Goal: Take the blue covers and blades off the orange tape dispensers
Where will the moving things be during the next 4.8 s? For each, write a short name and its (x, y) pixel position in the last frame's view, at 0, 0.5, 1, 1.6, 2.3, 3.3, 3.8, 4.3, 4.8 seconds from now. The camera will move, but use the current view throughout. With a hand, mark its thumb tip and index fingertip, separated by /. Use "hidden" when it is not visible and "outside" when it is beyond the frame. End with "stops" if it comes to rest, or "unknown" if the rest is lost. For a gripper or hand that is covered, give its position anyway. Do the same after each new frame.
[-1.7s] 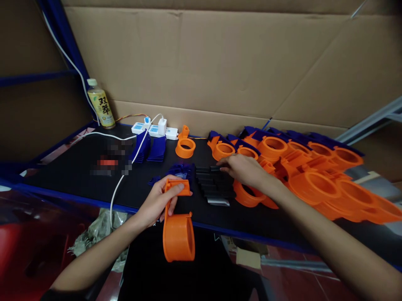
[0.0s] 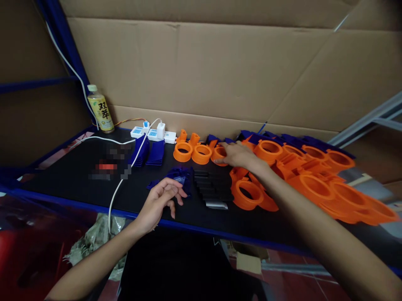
orange tape dispenser: (219, 154) (222, 147) (186, 207) (181, 218) (177, 218) (171, 213) (180, 216) (176, 223) (177, 222)
large blue cover: (215, 140) (219, 132) (179, 181) (178, 182) (196, 193) (157, 150) stops
small blue side cap: hidden hidden (163, 177) (166, 178) (159, 180) (157, 176) (171, 178) stops
left hand: (178, 187)/(182, 186) (177, 186)/(181, 186) (161, 181)/(168, 168) (172, 181)/(173, 175) (162, 179)/(168, 171) (158, 174)/(166, 168) (163, 174)/(167, 177) (167, 176)/(165, 184) (169, 175)/(167, 181)
right hand: (214, 157)/(221, 142) (218, 149)/(230, 135) (185, 225)/(184, 180) (187, 190)/(179, 182) (189, 170)/(187, 171) (163, 138)/(161, 139) (173, 187)/(172, 174) (176, 187)/(170, 173) (177, 185)/(171, 171)

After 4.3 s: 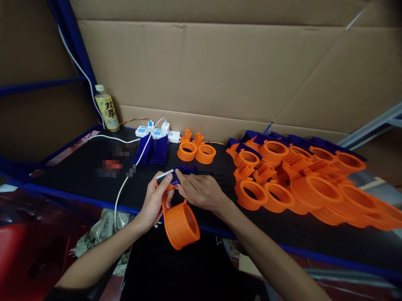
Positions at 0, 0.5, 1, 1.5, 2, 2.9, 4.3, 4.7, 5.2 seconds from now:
orange tape dispenser: (180, 220) (181, 219) (182, 218) (181, 218) (175, 218) (178, 222) (177, 230) (178, 226) (178, 226)
small blue side cap: (175, 177) (176, 176) (175, 176) (175, 177) (187, 165) (182, 171) hidden hidden hidden
serrated metal blade: (165, 175) (165, 174) (164, 174) (163, 174) (159, 174) (168, 176) hidden (220, 204) (220, 204)
black plastic plate: hidden hidden hidden hidden hidden (173, 180) (181, 187) (196, 177) (204, 167)
left hand: (171, 175)/(169, 182) (173, 173)/(171, 180) (171, 173)/(169, 181) (170, 173)/(168, 182) (165, 171)/(167, 177) (173, 175)/(171, 181) (185, 188)/(183, 183) (182, 182)/(181, 181) (179, 181)/(180, 180)
right hand: (180, 186)/(174, 172) (181, 184)/(175, 170) (180, 183)/(174, 169) (178, 184)/(174, 169) (195, 165)/(189, 158) (194, 172)/(179, 168) (199, 198)/(190, 188) (202, 179)/(199, 173) (211, 167)/(210, 167)

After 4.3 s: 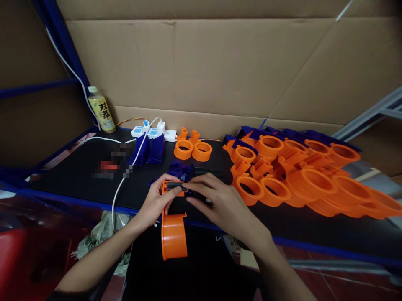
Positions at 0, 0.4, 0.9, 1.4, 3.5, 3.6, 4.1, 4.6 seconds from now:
orange tape dispenser: (173, 227) (175, 224) (175, 224) (178, 209) (216, 150) stops
orange tape dispenser: (268, 145) (268, 145) (268, 145) (268, 145) (268, 145) (268, 145) (260, 137) (191, 200)
large blue cover: (253, 132) (253, 132) (253, 132) (253, 132) (253, 132) (253, 132) (252, 124) (181, 173)
black plastic plate: (177, 185) (192, 174) (201, 165) hidden hidden hidden hidden hidden
left hand: (181, 186)/(179, 182) (177, 180)/(177, 179) (175, 180)/(176, 178) (161, 172)/(167, 171) (168, 177)/(173, 173) (168, 177)/(173, 174) (168, 177)/(174, 174) (166, 181)/(175, 169)
right hand: (194, 195)/(186, 186) (198, 176)/(195, 171) (208, 164)/(207, 165) (193, 190)/(184, 171) unknown

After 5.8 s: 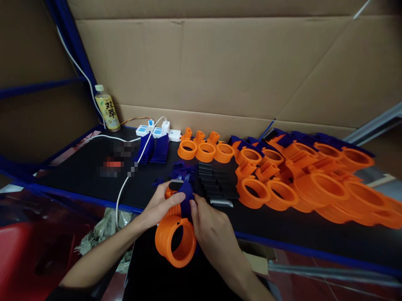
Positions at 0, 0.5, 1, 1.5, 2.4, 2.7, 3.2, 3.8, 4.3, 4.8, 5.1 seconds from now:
orange tape dispenser: (175, 233) (176, 228) (172, 213) (170, 215) (175, 218) (180, 218) (182, 215) (182, 215) (174, 215) (177, 224) (180, 226)
large blue cover: (187, 201) (194, 215) (194, 178) (181, 165) (160, 146) stops
small blue side cap: (185, 190) (172, 182) (165, 173) (170, 174) (175, 175) (175, 174) (175, 173) (174, 173) (188, 156) (182, 168) hidden
serrated metal blade: hidden hidden hidden hidden (163, 171) (165, 171) (164, 170) (163, 170) (156, 170) (172, 176) (176, 180)
left hand: (184, 192)/(186, 190) (169, 183)/(183, 181) (158, 170)/(176, 176) (163, 172)/(179, 181) (166, 171)/(172, 176) (170, 172)/(173, 184) (168, 170)/(177, 183) (168, 170)/(175, 182) (162, 171)/(167, 180) (176, 177)/(174, 183) (182, 182)/(180, 185)
right hand: (193, 205)/(190, 199) (198, 195)/(195, 195) (190, 150)/(189, 155) unknown

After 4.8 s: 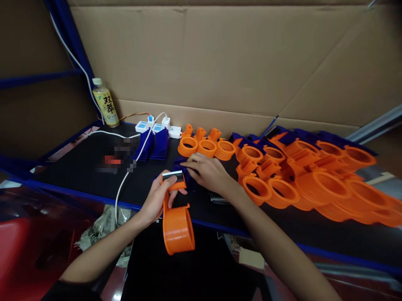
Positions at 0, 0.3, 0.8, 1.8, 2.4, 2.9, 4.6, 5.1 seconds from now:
orange tape dispenser: (178, 222) (180, 224) (181, 226) (180, 229) (178, 228) (184, 217) (230, 135) (230, 135)
serrated metal blade: (172, 174) (176, 177) (217, 198) hidden (222, 199) (222, 199) hidden hidden
black plastic plate: (177, 179) (178, 183) (181, 183) (185, 186) (221, 165) hidden hidden hidden
left hand: (177, 175)/(174, 181) (182, 180)/(180, 183) (184, 182)/(182, 182) (188, 184)/(184, 186) (181, 183)/(183, 185) (174, 173)/(179, 177) (170, 174)/(178, 172) (174, 176)/(180, 175)
right hand: (190, 168)/(181, 163) (189, 173)/(180, 169) (225, 195)/(220, 196) (198, 191)/(192, 183) (231, 162)/(227, 162) (216, 176)/(205, 166) (244, 132)/(246, 124) (249, 143)/(251, 139)

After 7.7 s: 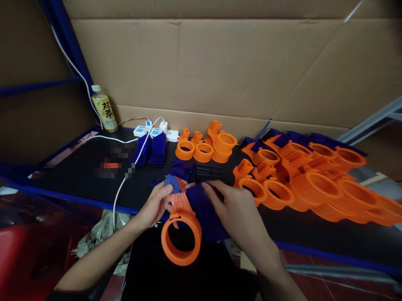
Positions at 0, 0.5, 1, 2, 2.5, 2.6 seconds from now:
orange tape dispenser: (181, 230) (166, 230) (166, 228) (174, 233) (185, 238) (185, 238)
large blue cover: (207, 213) (161, 143) (157, 147) stops
left hand: (171, 183)/(185, 181) (162, 182)/(180, 180) (159, 180)/(178, 179) (173, 177)/(172, 185) stops
right hand: (206, 185)/(204, 186) (165, 133)/(166, 131) (162, 134)/(162, 133) (183, 192)/(177, 178) (188, 191)/(180, 176) (186, 192)/(177, 176)

